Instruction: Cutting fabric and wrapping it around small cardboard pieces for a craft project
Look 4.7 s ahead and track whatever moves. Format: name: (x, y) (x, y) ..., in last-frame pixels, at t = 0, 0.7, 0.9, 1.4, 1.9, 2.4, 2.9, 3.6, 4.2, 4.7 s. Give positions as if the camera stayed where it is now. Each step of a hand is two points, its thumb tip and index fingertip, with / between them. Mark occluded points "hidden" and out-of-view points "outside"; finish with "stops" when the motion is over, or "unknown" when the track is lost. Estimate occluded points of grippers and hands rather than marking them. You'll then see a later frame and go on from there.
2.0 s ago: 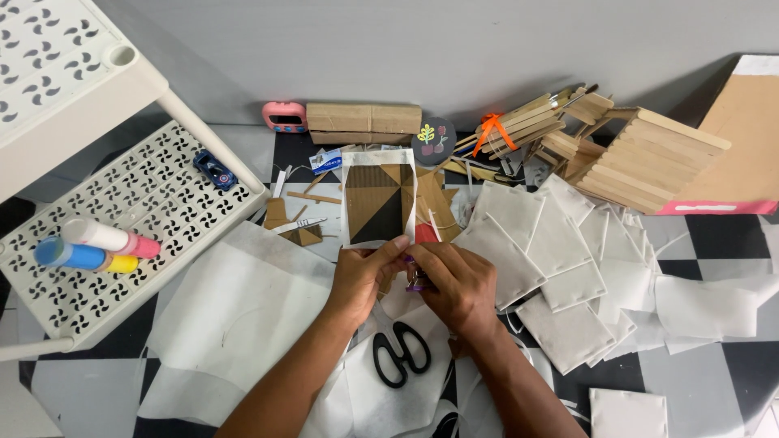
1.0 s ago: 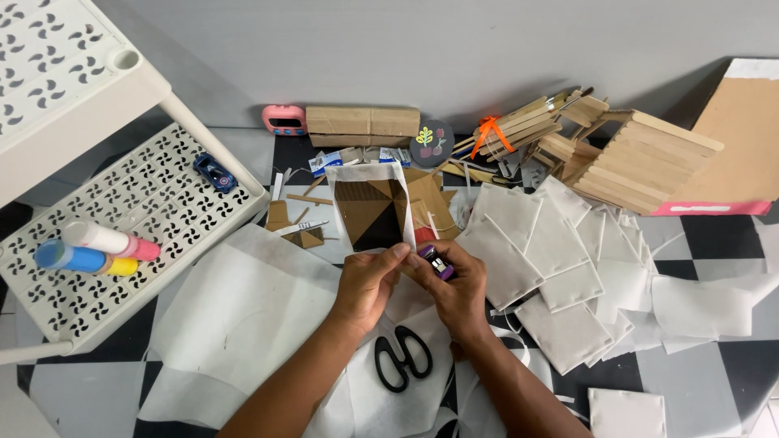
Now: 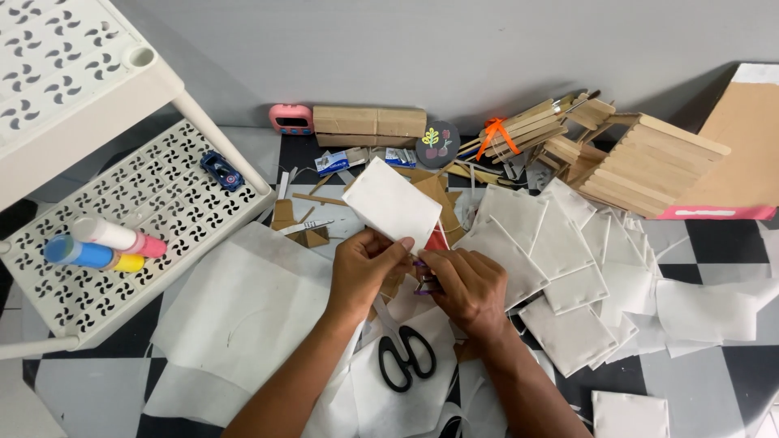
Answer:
white fabric-wrapped cardboard piece: (392, 204) (392, 204) (396, 204) (392, 200) (397, 204) (402, 211) (408, 218) (413, 222) (381, 192) (405, 208)
small purple stapler: (425, 277) (450, 257) (450, 257) (441, 252) (424, 257) (426, 259) (427, 263) (434, 258) (456, 246) (484, 236)
left hand: (412, 242)/(406, 244) (414, 241)/(409, 239) (414, 241)/(410, 235) (408, 239)/(402, 228) (409, 244)/(398, 228) (414, 246)/(406, 226) (413, 253)/(409, 232) (411, 248)/(409, 225) (381, 226)/(383, 212) (402, 242)/(402, 222)
right hand: (423, 259)/(421, 256) (422, 250)/(429, 248) (423, 249)/(430, 251) (414, 257)/(430, 245) (408, 268)/(424, 246) (410, 269)/(424, 249) (409, 268)/(434, 258) (409, 254)/(437, 261) (425, 256)/(448, 224) (451, 236)/(461, 225)

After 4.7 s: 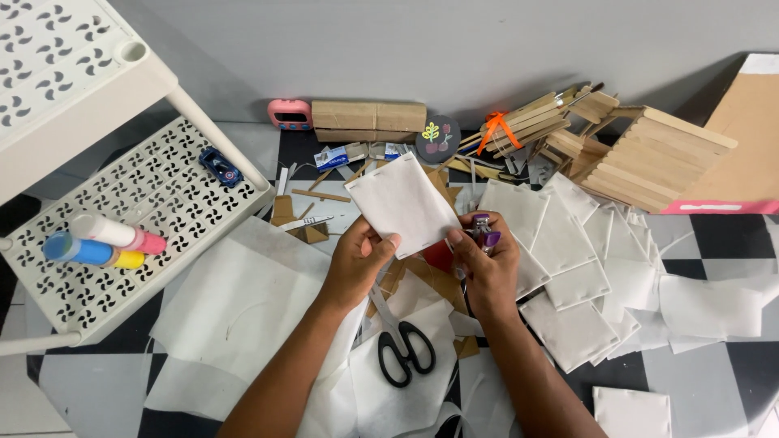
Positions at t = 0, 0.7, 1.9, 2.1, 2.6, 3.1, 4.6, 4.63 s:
white fabric-wrapped cardboard piece: (403, 204) (391, 209) (378, 221) (379, 227) (382, 225) (382, 215) (377, 229) (376, 229)
small purple stapler: (483, 232) (442, 275) (442, 269) (450, 262) (456, 253) (429, 285) (465, 246) (465, 246)
left hand: (400, 239)/(400, 218) (416, 236)/(424, 246) (417, 254)/(411, 233) (418, 255)/(410, 233) (417, 255)/(404, 226) (418, 258)/(408, 227) (419, 251)/(402, 226) (419, 251)/(402, 226)
right hand: (449, 232)/(460, 221) (426, 248)/(425, 252) (416, 251)/(421, 249) (420, 251)/(431, 248) (426, 253)/(432, 245) (431, 261)/(417, 259) (440, 240)/(436, 241) (440, 240)/(436, 241)

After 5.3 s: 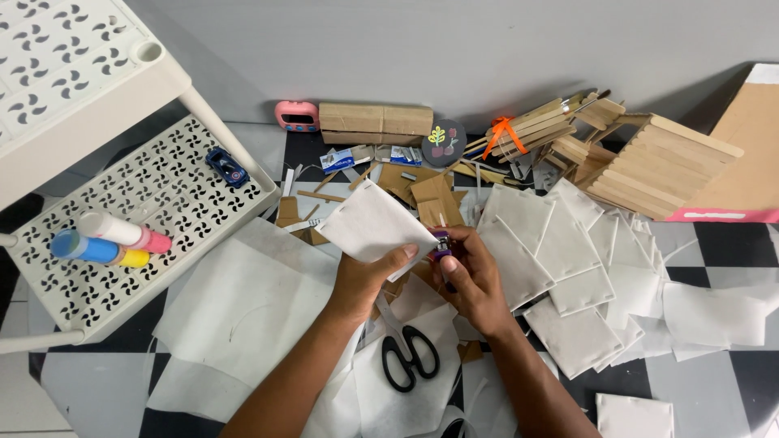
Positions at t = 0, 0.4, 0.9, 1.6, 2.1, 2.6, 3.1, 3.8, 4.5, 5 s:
white fabric-wrapped cardboard piece: (377, 227) (376, 228) (374, 228) (377, 227) (384, 227) (403, 219) (422, 235) (413, 240) (408, 241) (403, 240)
small purple stapler: (442, 248) (438, 250) (437, 255) (439, 258) (441, 256) (486, 249) (478, 248) (470, 252) (476, 250) (448, 254)
left hand: (417, 251)/(408, 225) (416, 255)/(411, 229) (411, 258)/(412, 235) (411, 257)/(412, 232) (420, 257)/(416, 231) (416, 249)/(406, 234) (421, 256)/(416, 251) (436, 254)/(420, 253) (447, 250)/(427, 256) (429, 258)/(417, 260)
right hand: (446, 258)/(433, 231) (436, 258)/(430, 234) (435, 267)/(433, 236) (433, 267)/(432, 238) (440, 257)/(430, 245) (454, 240)/(462, 231) (437, 244)/(450, 237) (443, 246)/(447, 247) (436, 243)/(450, 232) (442, 268)/(444, 235)

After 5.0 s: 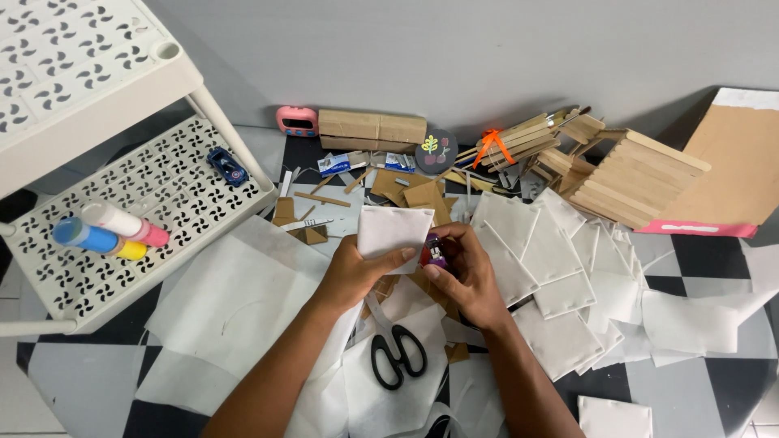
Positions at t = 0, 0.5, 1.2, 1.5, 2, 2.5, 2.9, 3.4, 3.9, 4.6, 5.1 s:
white fabric-wrapped cardboard piece: (393, 237) (397, 238) (400, 239) (405, 241) (422, 221) (412, 224) (405, 239) (395, 235) (403, 241) (394, 251) (390, 243)
small purple stapler: (436, 252) (424, 263) (425, 263) (429, 262) (443, 248) (498, 239) (462, 256) (454, 252) (455, 250) (449, 256) (456, 252)
left hand: (418, 254)/(406, 257) (417, 260)/(401, 252) (414, 261)/(395, 254) (408, 266)/(398, 251) (400, 248)/(392, 228) (382, 225)/(368, 201) (394, 238)/(383, 209) (413, 240)/(401, 235) (420, 250)/(409, 247) (421, 256)/(419, 247) (417, 241)/(410, 238)
right hand: (430, 265)/(433, 235) (411, 276)/(425, 250) (415, 277)/(430, 258) (420, 274)/(434, 258) (437, 254)/(444, 244) (467, 231)/(480, 225) (435, 245)/(449, 235) (423, 249)/(434, 237) (423, 243)/(439, 245) (420, 254)/(430, 256) (418, 252)/(435, 246)

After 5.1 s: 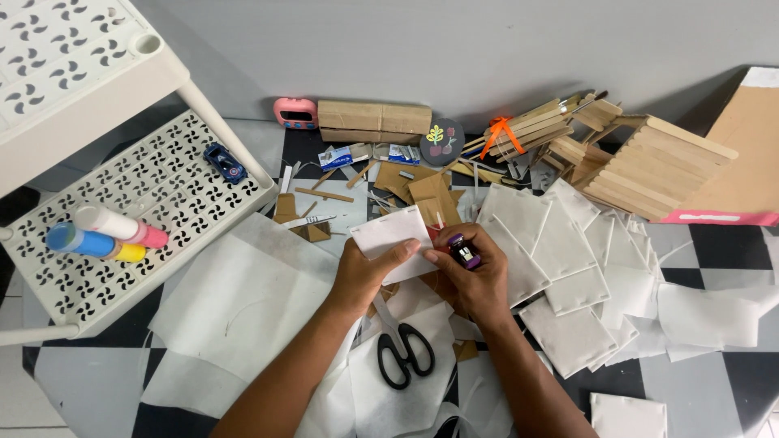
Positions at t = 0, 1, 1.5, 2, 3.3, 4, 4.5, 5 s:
white fabric-wrapped cardboard piece: (394, 242) (397, 244) (398, 251) (458, 221) (395, 230) (402, 244) (405, 246) (383, 224)
small purple stapler: (464, 252) (459, 256) (458, 260) (519, 243) (435, 263) (425, 275) (427, 274) (456, 247)
left hand: (423, 241)/(416, 237) (427, 242)/(421, 239) (432, 258)/(427, 241) (371, 233)/(413, 227) (407, 260)/(393, 248) (417, 273)/(403, 267) (415, 272)/(405, 261) (392, 249)/(385, 244)
right hand: (425, 252)/(442, 245) (419, 255)/(432, 243) (422, 259)/(431, 256) (479, 232)/(480, 241) (433, 269)/(422, 253) (422, 287)/(424, 271) (426, 282)/(428, 272) (452, 257)/(455, 229)

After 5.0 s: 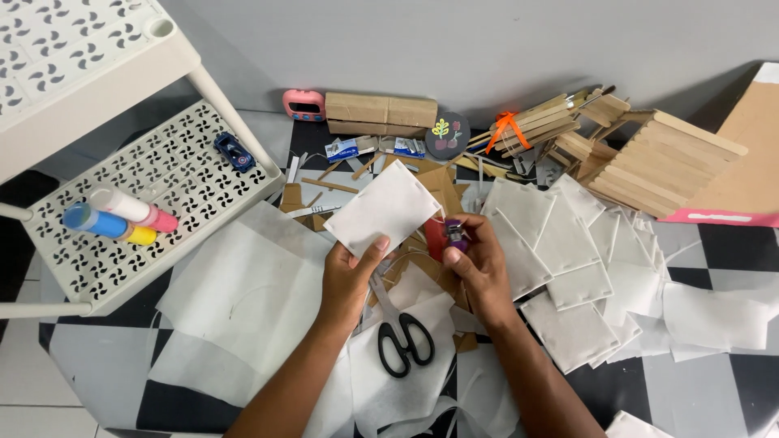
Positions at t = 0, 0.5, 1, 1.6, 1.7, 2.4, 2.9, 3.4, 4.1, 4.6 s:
white fabric-wrapped cardboard piece: (383, 211) (406, 239) (412, 251) (410, 253) (413, 249) (408, 234) (410, 235) (410, 228) (553, 184) (500, 258)
small purple stapler: (455, 236) (486, 242) (481, 244) (478, 245) (479, 243) (437, 262) (439, 253) (449, 251) (588, 238) (556, 285)
left hand: (391, 235)/(385, 231) (384, 245)/(383, 238) (381, 245)/(379, 240) (382, 245)/(381, 243) (383, 246)/(382, 243) (389, 235)/(381, 226) (391, 236)/(386, 216) (385, 229)/(378, 216) (345, 216)/(351, 212) (356, 314)/(354, 272)
right hand: (451, 245)/(455, 218) (455, 238)/(460, 229) (456, 241)/(459, 231) (451, 237)/(459, 226) (452, 235)/(462, 224) (421, 248)/(426, 236) (424, 244)/(427, 238) (428, 240)/(440, 225) (568, 222)/(587, 210) (526, 283)/(538, 264)

